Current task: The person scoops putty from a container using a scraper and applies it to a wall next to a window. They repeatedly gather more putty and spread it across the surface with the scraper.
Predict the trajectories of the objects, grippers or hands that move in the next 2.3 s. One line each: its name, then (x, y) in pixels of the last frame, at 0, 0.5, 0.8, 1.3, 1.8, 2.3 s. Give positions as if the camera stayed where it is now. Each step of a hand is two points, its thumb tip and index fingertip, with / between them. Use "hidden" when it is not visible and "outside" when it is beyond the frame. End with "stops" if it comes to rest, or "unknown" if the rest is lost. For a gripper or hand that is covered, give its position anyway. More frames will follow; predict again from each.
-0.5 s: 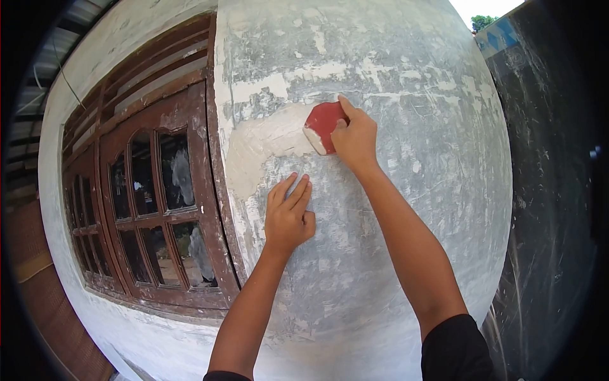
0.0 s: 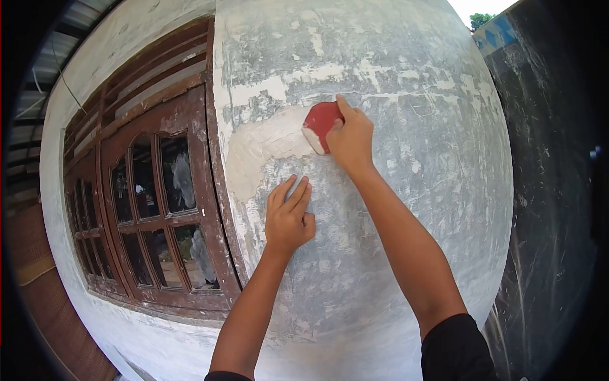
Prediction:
red plastic putty scraper: (323, 127) (350, 117) (355, 116) (354, 105) (315, 112) (301, 138)
right hand: (338, 124)/(339, 97) (361, 117)/(365, 91) (369, 114)/(370, 89) (364, 105)/(366, 81) (336, 109)/(336, 84) (322, 131)/(320, 107)

